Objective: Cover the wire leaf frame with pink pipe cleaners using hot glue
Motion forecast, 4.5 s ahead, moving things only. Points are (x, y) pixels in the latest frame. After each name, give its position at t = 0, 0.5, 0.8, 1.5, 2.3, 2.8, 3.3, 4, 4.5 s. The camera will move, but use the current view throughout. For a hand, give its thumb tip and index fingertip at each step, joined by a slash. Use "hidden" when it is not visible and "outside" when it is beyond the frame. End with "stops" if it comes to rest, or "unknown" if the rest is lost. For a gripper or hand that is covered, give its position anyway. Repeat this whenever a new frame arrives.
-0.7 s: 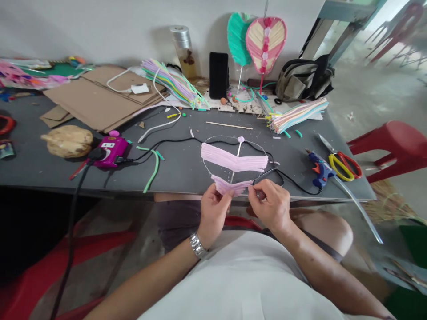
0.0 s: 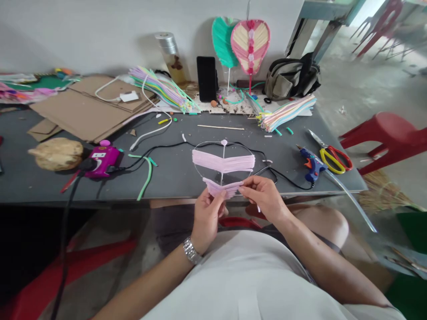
long pink pipe cleaner: (236, 187) (238, 183) (239, 183) (250, 191) (267, 190) (267, 195) (267, 171) (265, 162) (264, 159)
left hand: (226, 190)/(223, 195) (224, 195)/(222, 191) (212, 188)/(219, 187) (236, 194)/(239, 187) (234, 189)/(236, 189) (236, 189)/(236, 192) (243, 179)/(239, 182) (241, 173)/(240, 179) (241, 172)/(239, 181)
right hand: (237, 188)/(240, 189) (239, 185)/(243, 185) (241, 184)/(244, 185) (247, 192)/(244, 192) (240, 193)/(235, 192) (237, 196)/(233, 192) (238, 185)/(237, 186) (239, 181)/(238, 184) (239, 181)/(239, 186)

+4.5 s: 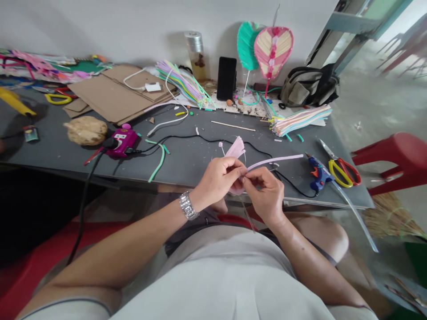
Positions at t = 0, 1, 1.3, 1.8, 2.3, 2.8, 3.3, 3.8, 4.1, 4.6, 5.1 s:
wire leaf frame with pink pipe cleaners: (234, 156) (233, 157) (233, 159) (234, 158) (234, 160) (235, 164) (235, 167) (236, 169) (236, 171) (235, 171) (240, 172)
long pink pipe cleaner: (272, 160) (269, 160) (268, 162) (273, 161) (273, 164) (272, 161) (266, 165) (264, 167) (261, 169) (263, 168) (249, 182)
left hand: (248, 169)/(245, 177) (247, 170)/(245, 178) (246, 171)/(245, 179) (246, 172)/(246, 179) (241, 182)/(249, 177) (242, 184)/(246, 183) (247, 184)/(245, 185) (249, 186)/(246, 185) (247, 185)/(245, 188) (245, 187)/(240, 191) (246, 190)/(239, 190)
right hand: (245, 178)/(245, 182) (247, 180)/(246, 180) (247, 181)/(247, 186) (246, 186)/(248, 183) (247, 184)/(249, 181) (249, 170)/(252, 175) (250, 171)/(253, 178) (250, 173)/(254, 182) (248, 175)/(252, 184) (250, 178)/(252, 179) (245, 181)/(246, 186)

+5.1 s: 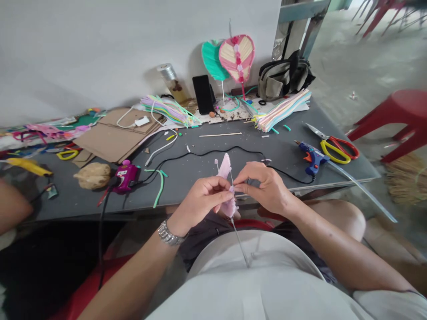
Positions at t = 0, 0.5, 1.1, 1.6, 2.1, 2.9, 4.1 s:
wire leaf frame with pink pipe cleaners: (226, 178) (225, 178) (213, 169) (239, 160) (240, 163) (237, 164) (233, 165)
long pink pipe cleaner: (237, 185) (231, 184) (224, 148) (191, 195) (191, 197) (188, 194) (194, 208)
left hand: (235, 193)/(231, 195) (233, 188)/(228, 190) (206, 183)/(202, 185) (220, 179)/(219, 178) (229, 182)/(225, 181) (232, 184)/(229, 187) unknown
right hand: (232, 186)/(235, 190) (233, 180)/(235, 177) (226, 198)/(223, 208) (227, 187)/(233, 188) (233, 187)/(236, 185) (230, 189)/(233, 185) (237, 187)/(236, 183)

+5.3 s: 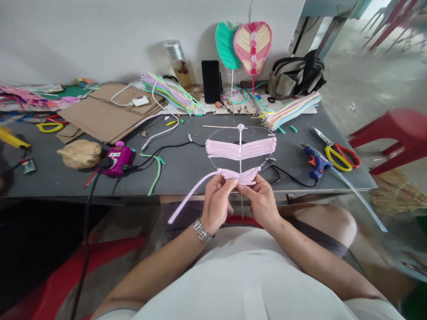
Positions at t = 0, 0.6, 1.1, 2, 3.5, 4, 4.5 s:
wire leaf frame with pink pipe cleaners: (240, 156) (240, 157) (246, 159) (245, 160) (259, 165) (254, 166) (246, 167)
long pink pipe cleaner: (191, 192) (191, 191) (196, 191) (195, 183) (294, 188) (286, 184) (276, 180)
left hand: (238, 179)/(236, 180) (238, 179)/(236, 183) (238, 181)/(237, 186) (239, 182)/(237, 186) (245, 191)/(251, 188) (247, 189)/(248, 181) (250, 190)/(251, 190)
right hand: (238, 185)/(240, 178) (237, 186)/(240, 181) (241, 184)/(242, 184) (239, 188)/(241, 184) (252, 195)/(248, 196) (249, 197)/(250, 200) (247, 194)/(248, 201)

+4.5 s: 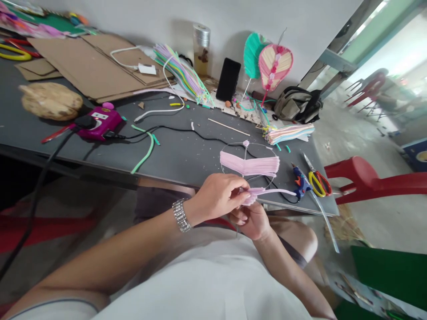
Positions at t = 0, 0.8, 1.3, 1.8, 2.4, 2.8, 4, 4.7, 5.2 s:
wire leaf frame with pink pipe cleaners: (248, 171) (237, 172) (237, 174) (238, 174) (236, 165) (214, 164) (211, 172) (203, 165) (204, 163)
long pink pipe cleaner: (274, 190) (270, 185) (269, 181) (271, 180) (281, 176) (248, 163) (226, 218) (218, 214) (220, 218)
blue hot glue gun: (302, 181) (302, 181) (302, 181) (302, 181) (302, 181) (302, 181) (302, 181) (302, 181) (314, 191)
left hand: (246, 194)/(247, 194) (245, 193)/(241, 199) (250, 195)/(239, 199) (253, 193)/(240, 198) (253, 185)/(239, 185) (229, 182)/(222, 182) (223, 193)/(222, 191) (215, 188)/(217, 185) (216, 185)/(214, 183)
right hand: (243, 197)/(240, 203) (237, 197)/(232, 198) (248, 189)/(249, 196) (249, 189)/(247, 195) (247, 192)/(241, 191) (227, 189)/(222, 186) (233, 195)/(226, 191) (310, 185)/(307, 197) unknown

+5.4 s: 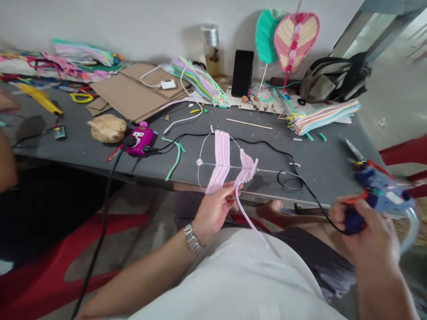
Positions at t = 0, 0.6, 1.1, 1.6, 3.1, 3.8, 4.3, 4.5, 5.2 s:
wire leaf frame with pink pipe cleaners: (224, 165) (224, 166) (226, 166) (227, 166) (229, 171) (238, 149) (247, 141) (247, 139) (249, 142)
long pink pipe cleaner: (248, 220) (249, 211) (248, 215) (251, 216) (251, 182) (274, 139) (280, 138) (279, 137) (298, 145)
blue hot glue gun: (380, 196) (283, 202) (280, 204) (272, 207) (281, 204) (294, 184) (301, 173) (298, 165) (294, 162)
left hand: (237, 186)/(236, 184) (239, 187)/(238, 183) (238, 188)/(239, 183) (240, 188)/(240, 185) (240, 184)/(237, 183) (251, 168)/(248, 144) (264, 160)/(261, 142) (264, 155)/(263, 154) (265, 158)/(256, 159)
right hand: (350, 196)/(344, 203) (270, 210)/(270, 210) (268, 210)/(269, 210) (266, 212)/(269, 214) (273, 211)/(274, 212) (280, 193)/(282, 201) (286, 179)/(287, 185) (287, 173)/(286, 184) (279, 172)/(274, 173)

